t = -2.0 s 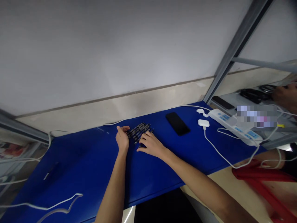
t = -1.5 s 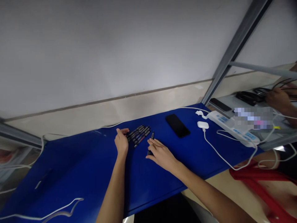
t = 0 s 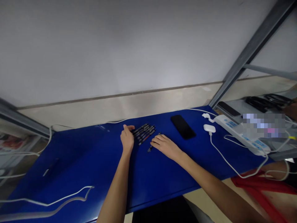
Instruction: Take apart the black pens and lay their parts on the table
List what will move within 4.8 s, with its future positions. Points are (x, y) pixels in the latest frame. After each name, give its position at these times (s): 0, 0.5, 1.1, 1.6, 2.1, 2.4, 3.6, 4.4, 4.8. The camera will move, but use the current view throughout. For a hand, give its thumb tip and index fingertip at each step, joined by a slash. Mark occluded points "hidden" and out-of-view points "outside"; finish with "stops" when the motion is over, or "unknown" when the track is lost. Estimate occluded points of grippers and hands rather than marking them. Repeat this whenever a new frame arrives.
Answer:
bunch of black pens: (144, 133) (143, 134) (144, 134) (149, 134) stops
black pen: (154, 143) (146, 140) (147, 140) (150, 141) stops
left hand: (125, 125)/(135, 128) (125, 126)/(133, 126) (126, 129)/(129, 124) (135, 121)/(140, 119) (140, 127)/(146, 128) (140, 127)/(146, 128) (134, 126)/(141, 125) (132, 125)/(139, 124) (137, 127)/(140, 126)
right hand: (156, 146)/(150, 145) (154, 131)/(151, 125) (154, 112)/(143, 119) (163, 119)/(155, 120) (160, 122)/(154, 123) (159, 122)/(153, 124) (162, 118)/(153, 119) (163, 117)/(155, 118) (165, 118)/(162, 117)

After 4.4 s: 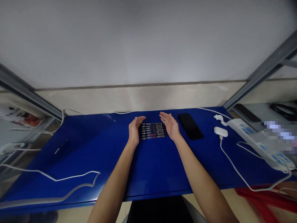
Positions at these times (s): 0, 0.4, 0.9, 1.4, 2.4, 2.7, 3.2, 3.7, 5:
black pen: (153, 137) (153, 137) (155, 138) (160, 151) (156, 125) hidden hidden hidden hidden
left hand: (137, 117)/(145, 118) (141, 120)/(144, 120) (152, 140)/(152, 137) (153, 155)/(153, 153) (152, 130)/(154, 126) (152, 125)/(153, 124) (152, 126)/(153, 128) (155, 129)/(155, 127) (151, 126)/(151, 126)
right hand: (170, 113)/(162, 113) (172, 115)/(169, 113) (173, 136)/(171, 131) (174, 163)/(171, 150) (158, 131)/(156, 128) (157, 126)/(155, 124) (159, 125)/(158, 128) (159, 127)/(157, 121) (163, 123)/(161, 116)

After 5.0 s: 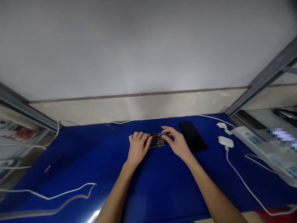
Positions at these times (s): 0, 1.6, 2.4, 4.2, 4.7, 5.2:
right hand: (164, 135)/(162, 127) (161, 137)/(162, 146) (166, 134)/(165, 140) (166, 134)/(165, 138) (166, 133)/(167, 140) (165, 134)/(165, 141)

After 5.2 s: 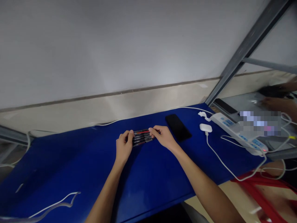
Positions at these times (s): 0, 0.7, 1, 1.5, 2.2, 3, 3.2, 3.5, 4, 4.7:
right hand: (150, 129)/(151, 135) (150, 130)/(149, 133) (149, 131)/(149, 133) (149, 130)/(150, 134) (149, 130)/(149, 133) (147, 134)/(146, 136) (145, 136)/(145, 138) (154, 128)/(155, 128) (161, 130)/(162, 130) (149, 133)/(147, 131)

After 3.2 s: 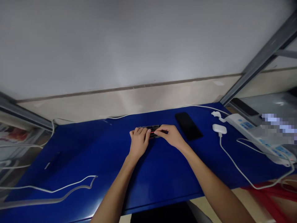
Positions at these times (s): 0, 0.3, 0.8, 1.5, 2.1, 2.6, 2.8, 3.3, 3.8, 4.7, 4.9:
bunch of black pens: (153, 132) (152, 133) (150, 132) (150, 133) (151, 131) (151, 133) (151, 132) (152, 132) (153, 132) (147, 131) (147, 131)
left hand: (149, 131)/(149, 134) (143, 128)/(143, 133) (141, 127)/(142, 132) (144, 128)/(145, 132) (153, 134)/(155, 131) (152, 133)/(153, 131) (152, 133)/(154, 131) (153, 134)/(155, 130) (153, 134)/(156, 129) (155, 132)/(154, 137) (161, 135)/(161, 142)
right hand: (155, 131)/(155, 133) (164, 124)/(164, 125) (171, 128)/(172, 128) (159, 129)/(157, 127) (155, 130)/(157, 136) (155, 130)/(158, 134) (156, 130)/(158, 136) (156, 130)/(158, 135) (156, 130)/(158, 135) (171, 118)/(165, 123) (180, 115)/(169, 126)

